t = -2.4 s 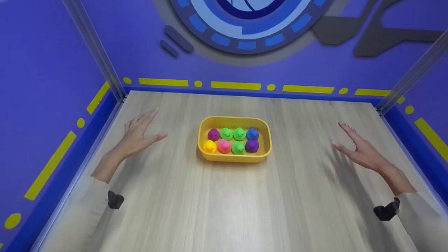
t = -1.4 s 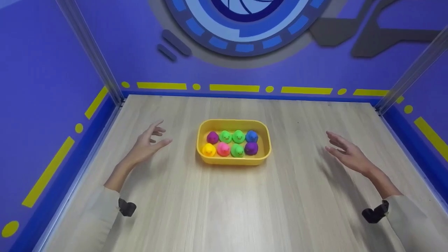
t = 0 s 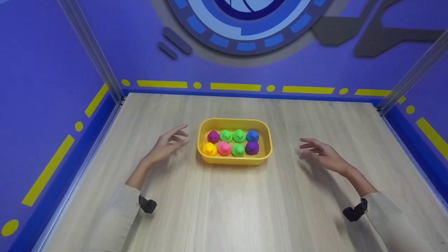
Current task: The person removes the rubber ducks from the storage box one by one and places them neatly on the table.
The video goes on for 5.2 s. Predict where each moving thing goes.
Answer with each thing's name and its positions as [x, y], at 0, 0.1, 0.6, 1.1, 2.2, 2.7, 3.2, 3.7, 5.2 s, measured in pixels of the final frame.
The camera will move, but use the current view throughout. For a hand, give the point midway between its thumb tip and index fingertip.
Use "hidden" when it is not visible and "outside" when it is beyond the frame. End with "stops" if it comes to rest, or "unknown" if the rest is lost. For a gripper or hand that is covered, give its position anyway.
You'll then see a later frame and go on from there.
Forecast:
left hand: [191, 135] [192, 135] [198, 136] [203, 137] stops
right hand: [304, 149] [303, 149] [297, 149] [291, 150] [280, 140] [266, 140] [257, 144] [252, 147] [249, 147]

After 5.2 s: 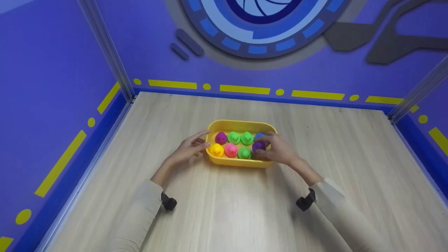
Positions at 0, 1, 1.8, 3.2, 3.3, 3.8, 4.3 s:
purple rubber duck: [259, 148] [276, 141] [292, 142] [290, 146] [289, 148] stops
right hand: [257, 150] [277, 144] [292, 145] [292, 149] [291, 150] stops

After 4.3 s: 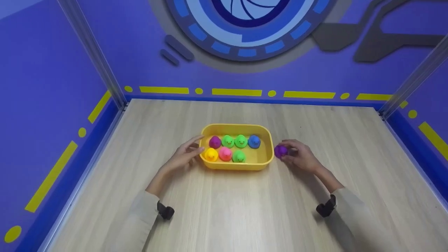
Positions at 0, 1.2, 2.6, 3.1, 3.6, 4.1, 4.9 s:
right hand: [283, 153] [297, 147] [266, 140] [259, 141] [255, 144] [256, 146] [255, 148]

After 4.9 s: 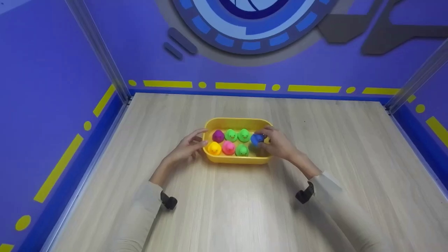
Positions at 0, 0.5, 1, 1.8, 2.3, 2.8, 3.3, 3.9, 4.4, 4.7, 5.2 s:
blue rubber duck: [258, 139] [260, 137] [265, 136] [277, 133] [286, 136] [297, 139] [303, 140] [308, 143] [304, 146] [300, 148] [298, 146]
right hand: [258, 142] [260, 140] [266, 139] [277, 136] [286, 138] [297, 141] [303, 143] [308, 146] [306, 149] [302, 151] [299, 149]

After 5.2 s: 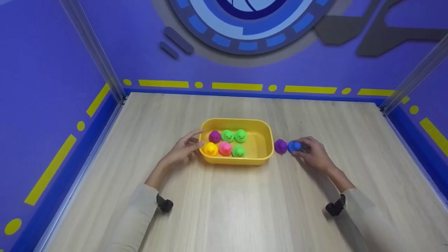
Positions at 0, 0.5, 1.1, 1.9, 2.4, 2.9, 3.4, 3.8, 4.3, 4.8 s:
right hand: [295, 150] [297, 148] [304, 143] [288, 138] [275, 139] [259, 147] [251, 151] [248, 151] [245, 152] [240, 154]

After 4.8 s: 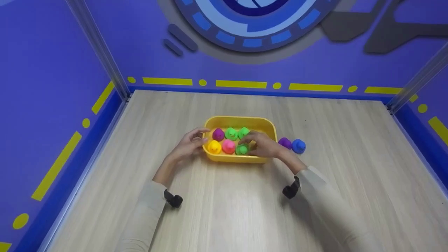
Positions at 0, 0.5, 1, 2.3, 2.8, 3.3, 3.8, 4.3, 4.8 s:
green rubber duck: [242, 149] [244, 148] [245, 148] [262, 137] [268, 135] [275, 135] [284, 136] [292, 137] [297, 141]
right hand: [244, 153] [246, 150] [246, 151] [263, 141] [270, 139] [277, 139] [285, 139] [293, 141] [298, 144]

